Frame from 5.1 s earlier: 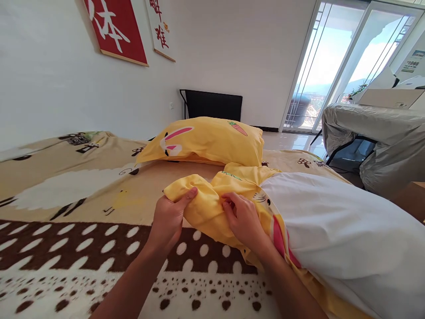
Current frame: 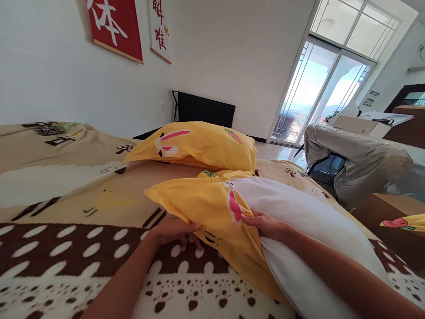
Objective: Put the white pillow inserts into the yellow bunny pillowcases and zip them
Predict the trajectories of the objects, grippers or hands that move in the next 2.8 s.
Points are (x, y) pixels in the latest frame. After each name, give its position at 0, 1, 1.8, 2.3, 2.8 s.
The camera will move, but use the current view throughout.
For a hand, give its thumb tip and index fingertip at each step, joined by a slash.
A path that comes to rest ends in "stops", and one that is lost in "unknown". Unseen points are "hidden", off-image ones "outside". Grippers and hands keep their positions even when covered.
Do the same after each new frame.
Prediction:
yellow bunny pillowcase: (211, 213) (210, 211) (209, 213) (200, 211) (198, 216)
white pillow insert: (312, 235) (310, 236) (299, 233) stops
left hand: (204, 230)/(206, 233) (209, 233)/(207, 263) (196, 197)/(193, 193) (177, 190)/(172, 186) (172, 193)/(170, 194)
right hand: (242, 218)/(233, 224) (239, 233)/(237, 232) (230, 251)/(228, 248) (265, 296)/(272, 295) (224, 265)/(237, 242)

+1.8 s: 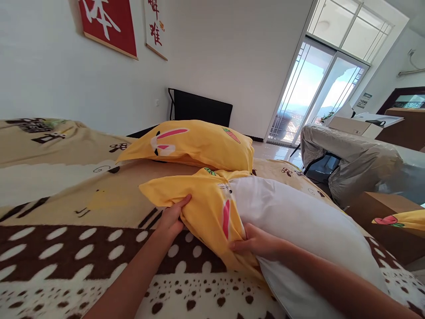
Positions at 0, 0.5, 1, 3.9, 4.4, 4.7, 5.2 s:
yellow bunny pillowcase: (207, 213) (198, 210) (196, 216) hidden (199, 215) (219, 198) (260, 184)
white pillow insert: (302, 232) (302, 232) (302, 232) (302, 232) (325, 220) (337, 214) (352, 206)
left hand: (193, 197)/(190, 193) (174, 189)/(169, 185) (169, 192)/(166, 194) unknown
right hand: (228, 250)/(226, 247) (263, 293)/(270, 293) (223, 263)/(235, 241) (246, 183)/(245, 176) unknown

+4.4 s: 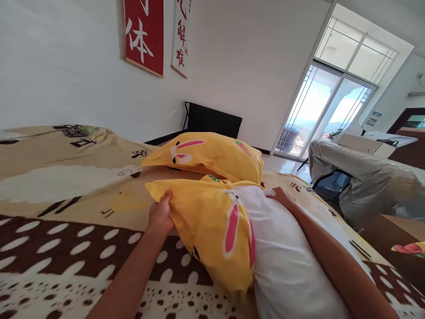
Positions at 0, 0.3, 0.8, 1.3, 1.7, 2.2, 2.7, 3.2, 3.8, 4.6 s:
yellow bunny pillowcase: (214, 223) (236, 208) (274, 197) (289, 206) (287, 213) (289, 217) (290, 207) (283, 212) (281, 208) (270, 200)
white pillow insert: (338, 236) (351, 232) (372, 226) (400, 231) outside outside outside outside outside (398, 237)
left hand: (173, 193)/(173, 191) (193, 190)/(192, 184) (206, 201)/(206, 190) (272, 186)/(263, 170) (300, 177)/(287, 184) (351, 177)/(331, 182) (280, 188)/(271, 181) (298, 193)/(284, 183) (280, 189)/(281, 190) (269, 161)/(261, 155)

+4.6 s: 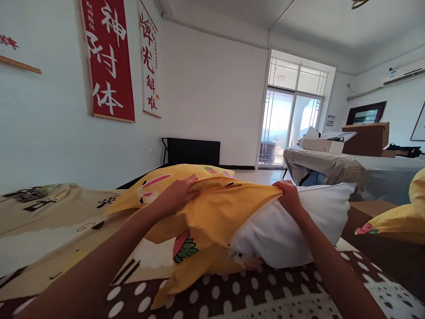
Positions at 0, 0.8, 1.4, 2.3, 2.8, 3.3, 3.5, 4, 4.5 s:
yellow bunny pillowcase: (212, 222) (209, 222) (212, 223) (227, 222) (225, 224) (225, 221) (224, 221) (222, 225) (220, 223)
white pillow insert: (296, 226) (299, 229) (291, 227) (282, 230) stops
left hand: (200, 188)/(199, 184) (182, 201)/(178, 203) (163, 200)/(147, 192) (173, 237)/(173, 235) (179, 232)/(173, 225) (142, 250)/(177, 238) (152, 227)/(174, 236) (159, 234)/(160, 240) (171, 243)/(166, 258)
right hand: (280, 191)/(272, 187) (265, 194)/(265, 191) (281, 188)/(277, 186) (189, 224)/(183, 215) (195, 229)/(191, 231) (193, 226)/(194, 230) (185, 236)/(187, 234) (177, 251)/(182, 253) (175, 247)/(174, 248)

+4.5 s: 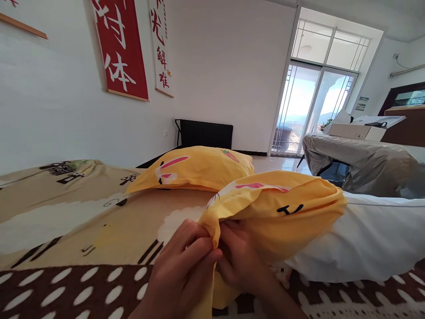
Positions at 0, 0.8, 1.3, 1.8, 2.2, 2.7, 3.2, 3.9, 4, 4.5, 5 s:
left hand: (209, 245)/(205, 266) (210, 228)/(212, 230) (202, 229)/(205, 237) (207, 231)/(210, 227) (198, 235)/(195, 237) (202, 241)/(199, 224) (196, 231)/(199, 233) (199, 226)/(208, 224) (193, 223)/(200, 222) (202, 232)/(206, 227) (205, 227)/(211, 227)
right hand: (211, 246)/(209, 246) (219, 226)/(216, 227) (213, 237)/(205, 241) (226, 223)/(222, 227) (230, 218)/(227, 224) (219, 230)/(216, 213) (215, 211)/(218, 209) (217, 226)/(216, 228) (217, 228)/(217, 230) (217, 227)/(217, 227) (220, 224)/(218, 226)

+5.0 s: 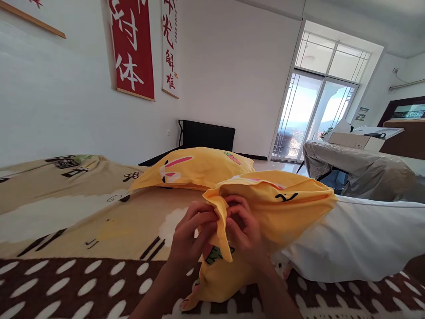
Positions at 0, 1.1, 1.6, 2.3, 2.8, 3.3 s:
yellow bunny pillowcase: (267, 220) (267, 220) (264, 219) (241, 237) (241, 252) (253, 245)
left hand: (211, 223)/(217, 222) (216, 225)/(216, 221) (207, 214)/(207, 211) (161, 205)/(175, 201) (161, 212)/(162, 212) (211, 227)/(197, 205)
right hand: (227, 219)/(224, 222) (227, 217)/(223, 219) (224, 220)/(211, 214) (270, 184)/(271, 192) (195, 215)/(191, 206) (224, 198)/(211, 201)

